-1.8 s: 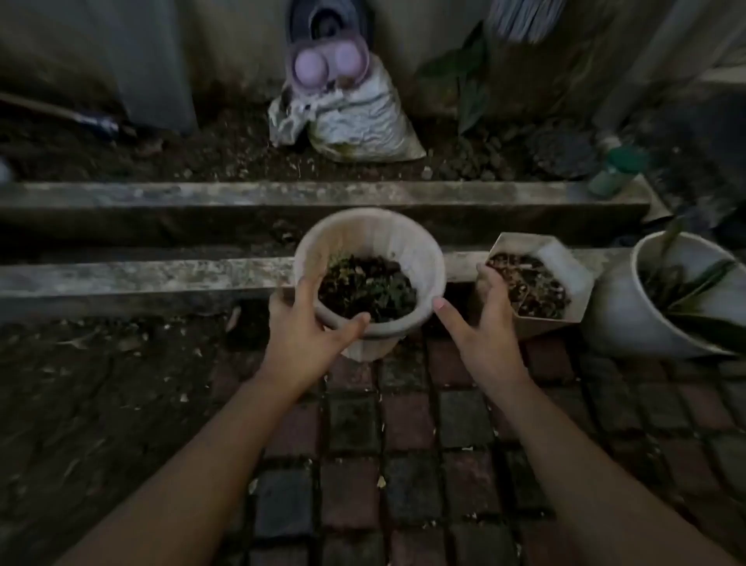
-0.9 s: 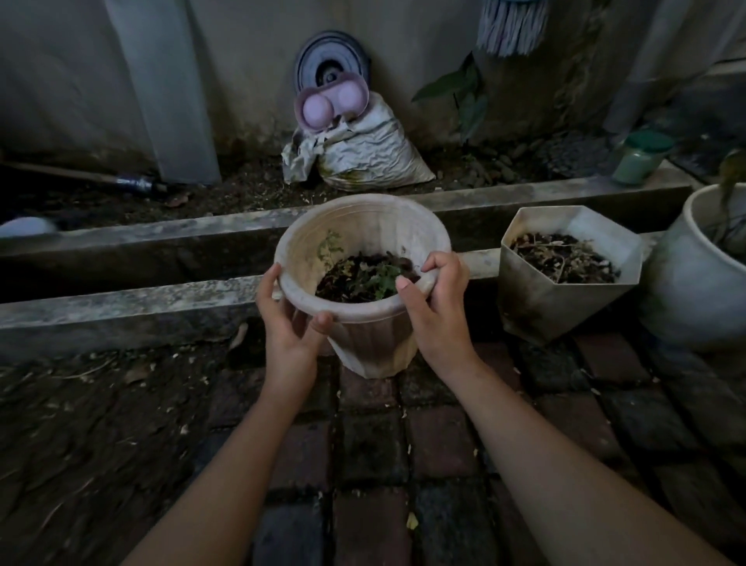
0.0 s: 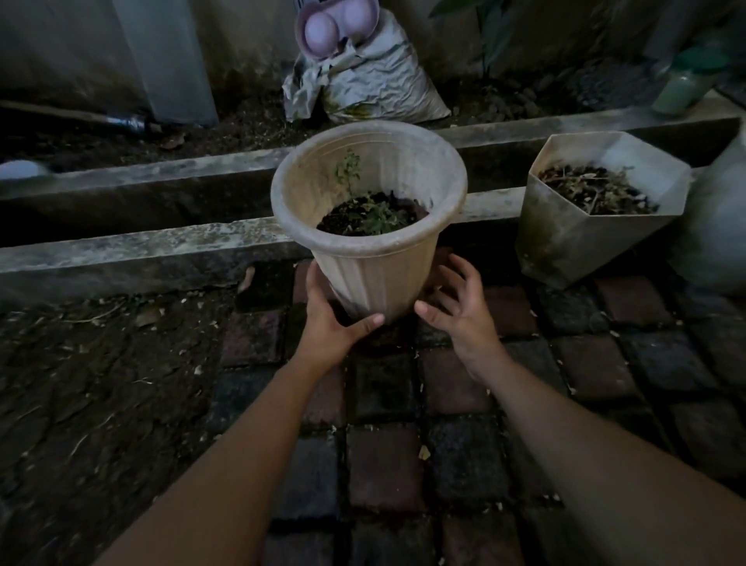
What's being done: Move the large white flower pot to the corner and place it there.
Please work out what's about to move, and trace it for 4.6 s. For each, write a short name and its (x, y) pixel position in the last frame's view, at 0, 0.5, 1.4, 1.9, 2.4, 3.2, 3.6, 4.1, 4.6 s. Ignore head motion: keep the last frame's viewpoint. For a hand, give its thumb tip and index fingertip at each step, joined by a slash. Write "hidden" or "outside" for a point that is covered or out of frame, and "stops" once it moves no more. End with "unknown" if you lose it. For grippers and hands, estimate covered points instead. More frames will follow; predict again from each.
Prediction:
large round white flower pot: (371, 222) (369, 220) outside hidden hidden hidden hidden hidden hidden
left hand: (387, 315)/(316, 257) (385, 310)/(318, 252) (430, 119)/(338, 42) unknown
right hand: (411, 305)/(448, 258) (399, 309)/(422, 252) (433, 100)/(486, 73) unknown

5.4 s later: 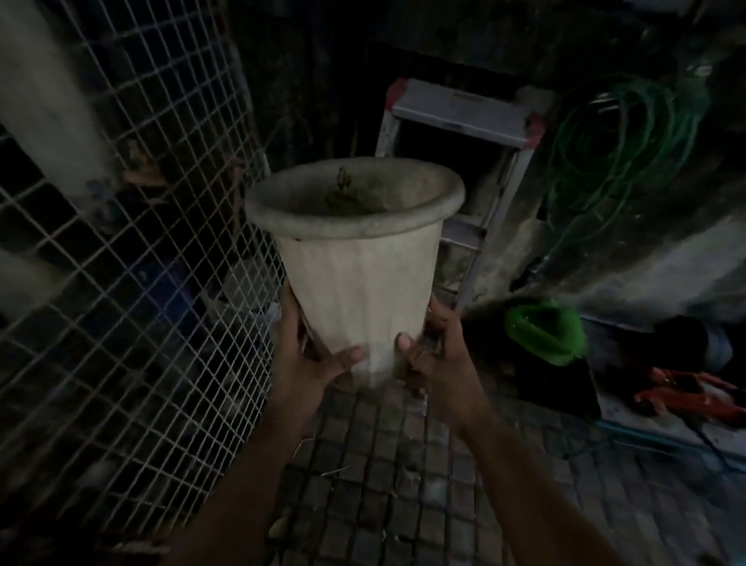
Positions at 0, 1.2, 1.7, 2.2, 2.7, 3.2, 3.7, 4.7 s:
large round white flower pot: (358, 266) (334, 389) (337, 386) (323, 382) (322, 393) (326, 398) (324, 391) (317, 391)
left hand: (373, 343)/(309, 269) (330, 413)/(313, 398) (329, 408)/(315, 393) (304, 400)/(302, 388) (286, 386)/(282, 380) (301, 386)/(307, 372) (296, 374)/(304, 363) (295, 384)/(296, 384)
right hand: (398, 334)/(422, 296) (343, 410)/(352, 396) (345, 408)/(352, 398) (331, 424)/(335, 398) (333, 408)/(340, 395) (334, 395)/(338, 383) (332, 390)/(328, 388) (324, 386)/(322, 381)

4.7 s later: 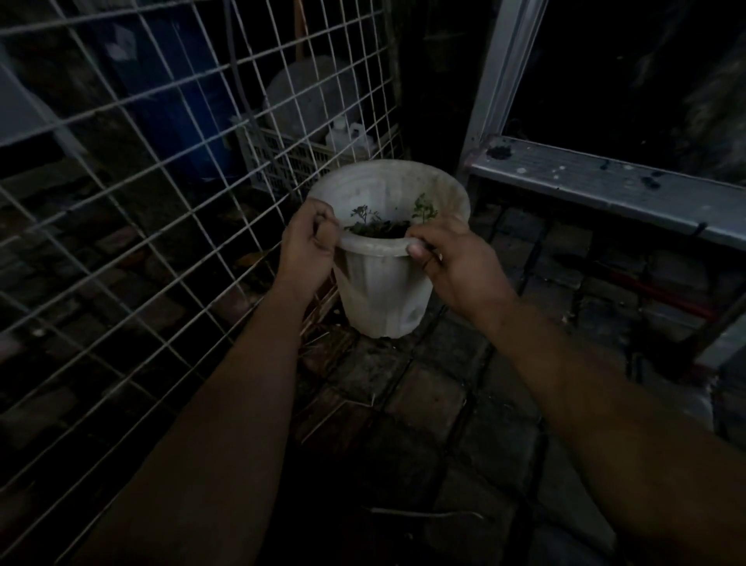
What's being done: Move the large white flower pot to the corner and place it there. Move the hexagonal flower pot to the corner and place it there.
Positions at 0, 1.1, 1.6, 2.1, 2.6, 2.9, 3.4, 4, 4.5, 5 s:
large round white flower pot: (387, 247) (376, 252) (373, 251) outside outside hidden hidden hidden hidden hidden
left hand: (331, 226)/(335, 230) (326, 229)/(329, 232) (329, 232)/(331, 240) outside unknown
right hand: (414, 248)/(409, 241) (387, 260)/(386, 250) (384, 258)/(374, 246) outside unknown

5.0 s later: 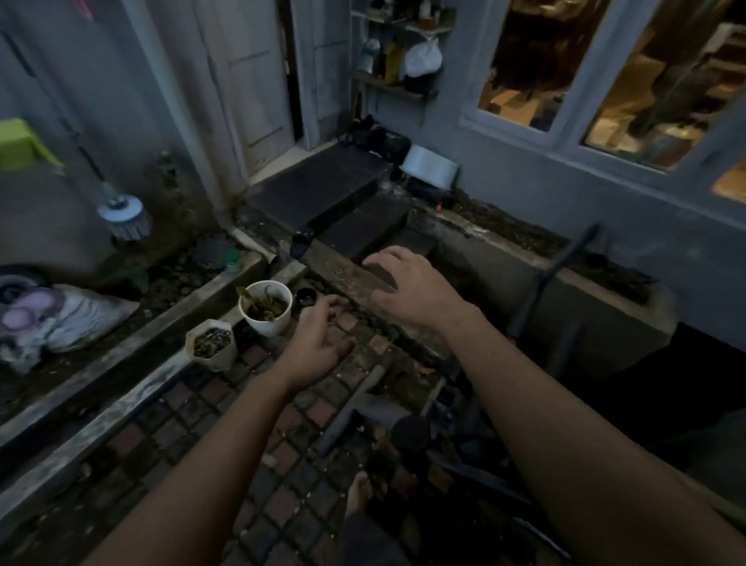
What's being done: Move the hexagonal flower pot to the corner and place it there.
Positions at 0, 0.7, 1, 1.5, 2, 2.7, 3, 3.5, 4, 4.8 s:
hexagonal white flower pot: (212, 347) (212, 347) (212, 347) (212, 344) (220, 352) (224, 361) (226, 364) (225, 363) (225, 361) (225, 372)
left hand: (350, 341)/(344, 302) (206, 346)/(192, 330) (221, 363)/(214, 350) (213, 358)/(218, 353) (204, 369)/(209, 367) (233, 389)/(206, 378) (242, 386)/(206, 378) (244, 385)/(207, 378) (242, 382)/(207, 377) (238, 394)/(212, 380)
right hand: (370, 293)/(364, 263) (234, 309)/(233, 294) (247, 355)/(246, 341) (247, 361)/(240, 353) (236, 356)/(232, 352) (219, 374)/(222, 370) (221, 380)/(219, 376) (237, 384)/(249, 352) (236, 384)/(247, 356) (237, 388)/(245, 367)

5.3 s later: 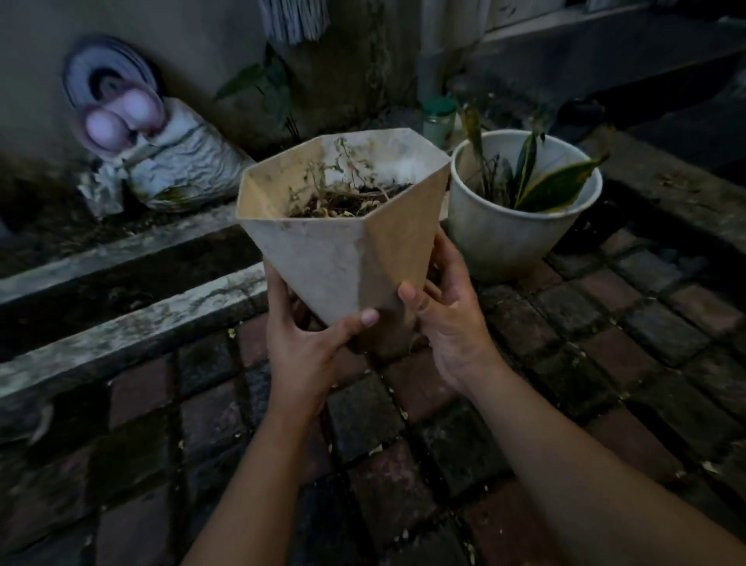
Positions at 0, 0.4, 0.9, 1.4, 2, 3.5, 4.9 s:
hexagonal white flower pot: (350, 239) outside hidden hidden hidden hidden hidden
left hand: (374, 309)/(285, 242) (295, 35)/outside unknown
right hand: (393, 288)/(425, 223) (324, 3)/outside unknown

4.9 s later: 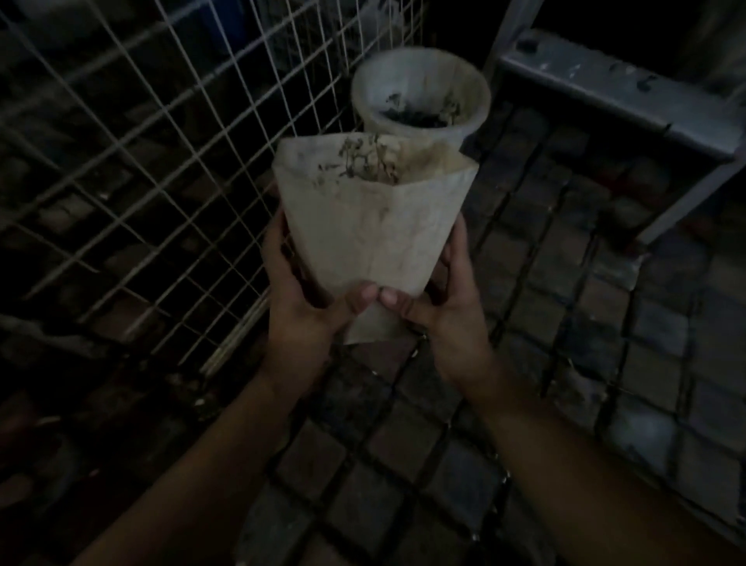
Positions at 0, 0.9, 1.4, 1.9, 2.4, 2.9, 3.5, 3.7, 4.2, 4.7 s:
hexagonal white flower pot: (373, 231) (387, 247) (364, 236) (368, 233) (363, 237) (346, 228) (343, 223) stops
left hand: (373, 282)/(286, 205) (402, 299)/(323, 207) (376, 287)/(300, 207) (373, 283)/(309, 220) (326, 231)/(317, 189) (307, 234)/(319, 201) (339, 228)/(314, 203) (343, 226)/(319, 238) (343, 232)/(325, 239) (329, 237)/(324, 237)
right hand: (382, 295)/(447, 212) (393, 292)/(447, 225) (383, 275)/(410, 234) (386, 245)/(412, 225) (392, 237)/(402, 225) (378, 218)/(377, 203) (373, 213)/(391, 185) (377, 211)/(392, 185) (369, 228)/(372, 226) (367, 233)/(372, 236)

